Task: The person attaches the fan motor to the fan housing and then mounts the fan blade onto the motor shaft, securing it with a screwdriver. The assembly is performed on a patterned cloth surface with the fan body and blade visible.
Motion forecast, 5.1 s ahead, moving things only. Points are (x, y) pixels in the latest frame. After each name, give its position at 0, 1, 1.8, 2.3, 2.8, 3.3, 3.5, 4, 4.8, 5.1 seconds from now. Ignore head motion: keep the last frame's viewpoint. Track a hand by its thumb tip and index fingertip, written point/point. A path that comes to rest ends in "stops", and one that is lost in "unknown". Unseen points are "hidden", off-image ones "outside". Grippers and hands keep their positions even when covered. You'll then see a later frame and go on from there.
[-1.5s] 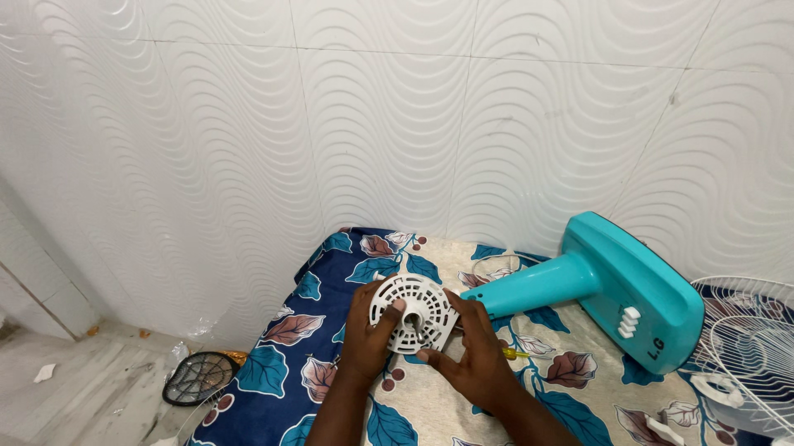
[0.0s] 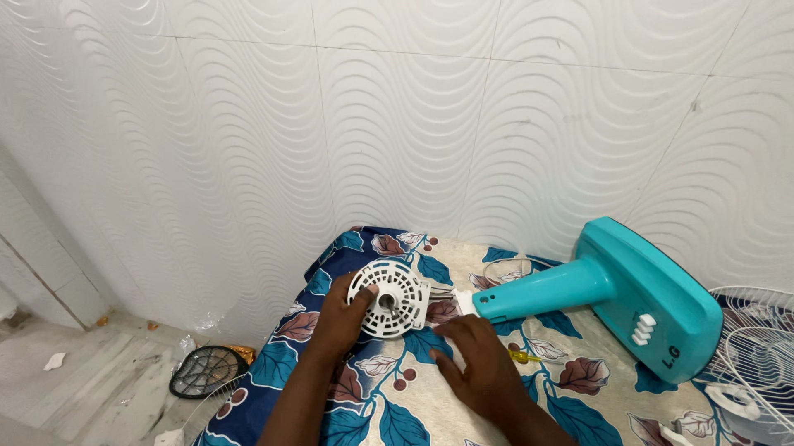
small metal screw: hidden hidden (370, 370) (422, 310) hidden hidden hidden hidden hidden hidden
left hand: (373, 286)/(370, 274) (369, 286)/(369, 271) (373, 288)/(368, 273) (378, 293)/(371, 274) (369, 290)/(368, 271) (366, 294)/(373, 273) (368, 295)/(370, 272) (373, 304)/(374, 273) (382, 300)/(379, 273) (382, 299)/(378, 273)
right hand: (433, 357)/(438, 330) (373, 385)/(351, 362) (374, 374)/(381, 366) (426, 325)/(425, 311) (439, 308)/(430, 306) (414, 318)/(427, 293) (418, 315)/(425, 300) (421, 314)/(428, 300) (422, 327)/(428, 301) (435, 317)/(435, 300)

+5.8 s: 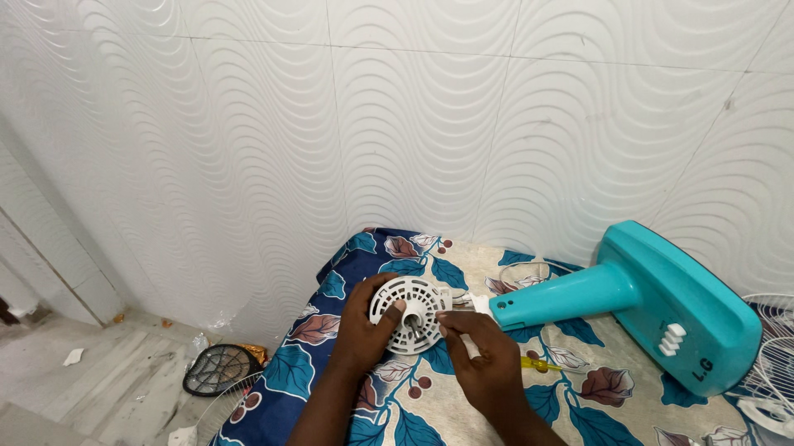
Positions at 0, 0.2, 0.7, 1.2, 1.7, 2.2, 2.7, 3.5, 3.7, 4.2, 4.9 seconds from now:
right hand: (444, 334)/(444, 317) (438, 335)/(441, 323) (437, 399)/(438, 380) (432, 369)/(431, 363) (438, 331)/(433, 318) (440, 322)/(442, 313) (438, 327)/(436, 316) stops

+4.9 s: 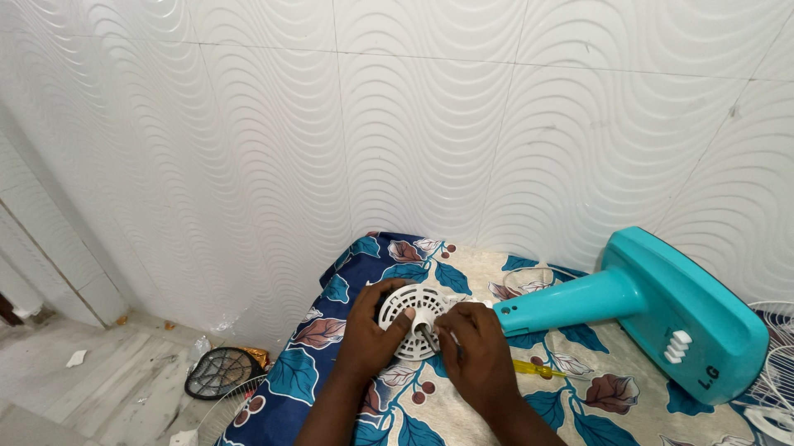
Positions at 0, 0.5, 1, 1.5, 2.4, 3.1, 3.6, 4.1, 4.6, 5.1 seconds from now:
fan motor with round white vented cover: (416, 322) (416, 322) (417, 322) (417, 321) (415, 320) (420, 323) (426, 331) (429, 322) (434, 323) (432, 333)
left hand: (413, 312)/(403, 284) (413, 311)/(402, 284) (414, 310)/(405, 284) (412, 310)/(404, 285) (405, 308)/(405, 288) (403, 305)/(412, 268) (451, 362)/(404, 276) (453, 336)/(425, 273) (455, 364)/(427, 275) (445, 351)/(420, 290)
right hand: (441, 333)/(440, 322) (442, 333)/(441, 322) (440, 333)/(440, 321) (465, 319)/(470, 311) (466, 331)/(464, 315) (464, 335)/(463, 321) (467, 336)/(466, 316) (476, 332)/(475, 318) stops

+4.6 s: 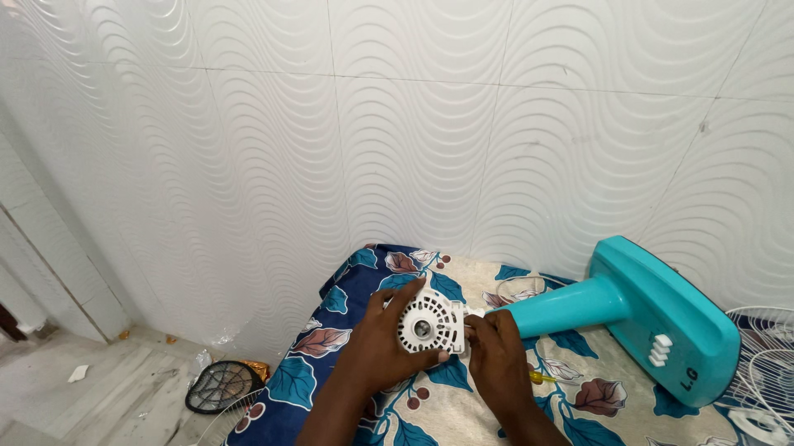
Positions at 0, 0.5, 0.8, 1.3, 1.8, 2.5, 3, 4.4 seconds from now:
left hand: (446, 364)/(419, 280) (438, 353)/(413, 294) (432, 348)/(410, 288) (438, 348)/(413, 287) (439, 348)/(414, 289) (429, 335)/(393, 281) (430, 337)/(396, 283) (431, 356)/(412, 288)
right hand: (468, 334)/(467, 320) (465, 335)/(463, 319) (463, 333)/(464, 309) (463, 332)/(467, 301) (463, 330)/(467, 301) (477, 320)/(479, 313) (461, 323)/(446, 330) (445, 332)/(444, 320)

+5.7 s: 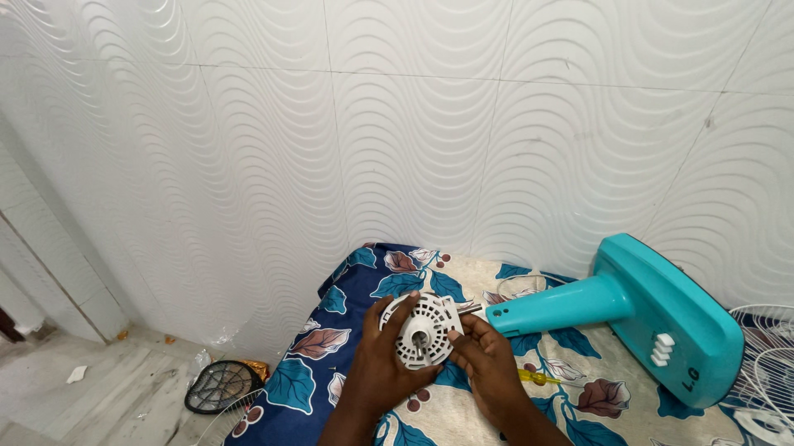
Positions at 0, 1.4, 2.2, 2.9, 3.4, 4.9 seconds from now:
fan motor with round white vented cover: (423, 332) (442, 346) (457, 344) (436, 336) (446, 334) (445, 325)
left hand: (442, 369)/(417, 291) (457, 412)/(445, 305) (468, 361)/(447, 299) (449, 354)/(443, 293) (456, 344)/(460, 288) (441, 333)/(442, 309)
right hand: (452, 331)/(448, 322) (483, 356)/(474, 355) (509, 328)/(499, 320) (475, 371)/(475, 357) (486, 367)/(479, 351) (487, 350)/(478, 339)

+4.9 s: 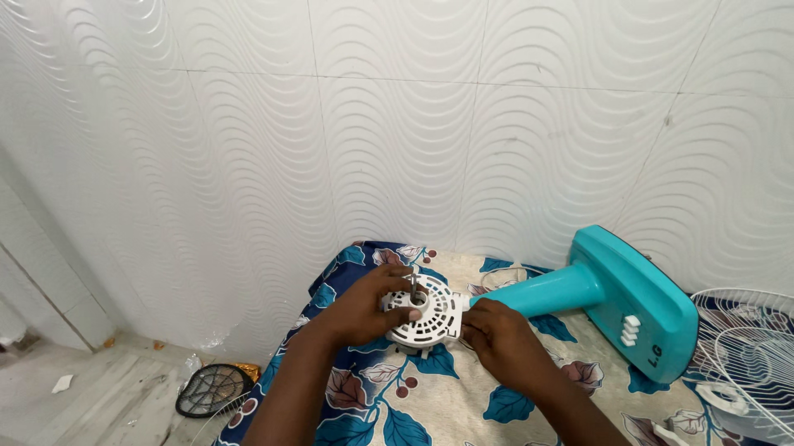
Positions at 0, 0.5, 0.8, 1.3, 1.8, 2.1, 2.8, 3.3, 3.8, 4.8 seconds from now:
small metal screw: hidden hidden hidden hidden hidden (464, 304) (434, 292) (435, 300) stops
left hand: (417, 319)/(419, 298) (411, 319)/(417, 291) (410, 323)/(418, 298) (412, 329)/(418, 296) (415, 315)/(417, 292) (421, 311)/(419, 283) stops
right hand: (461, 333)/(453, 324) (457, 332)/(450, 321) (455, 332)/(450, 320) (456, 330)/(452, 322) (459, 329)/(458, 327) (470, 316)/(462, 304) (440, 298)/(438, 293) (438, 303)/(438, 295) (442, 308)/(444, 301) (442, 299)/(443, 298)

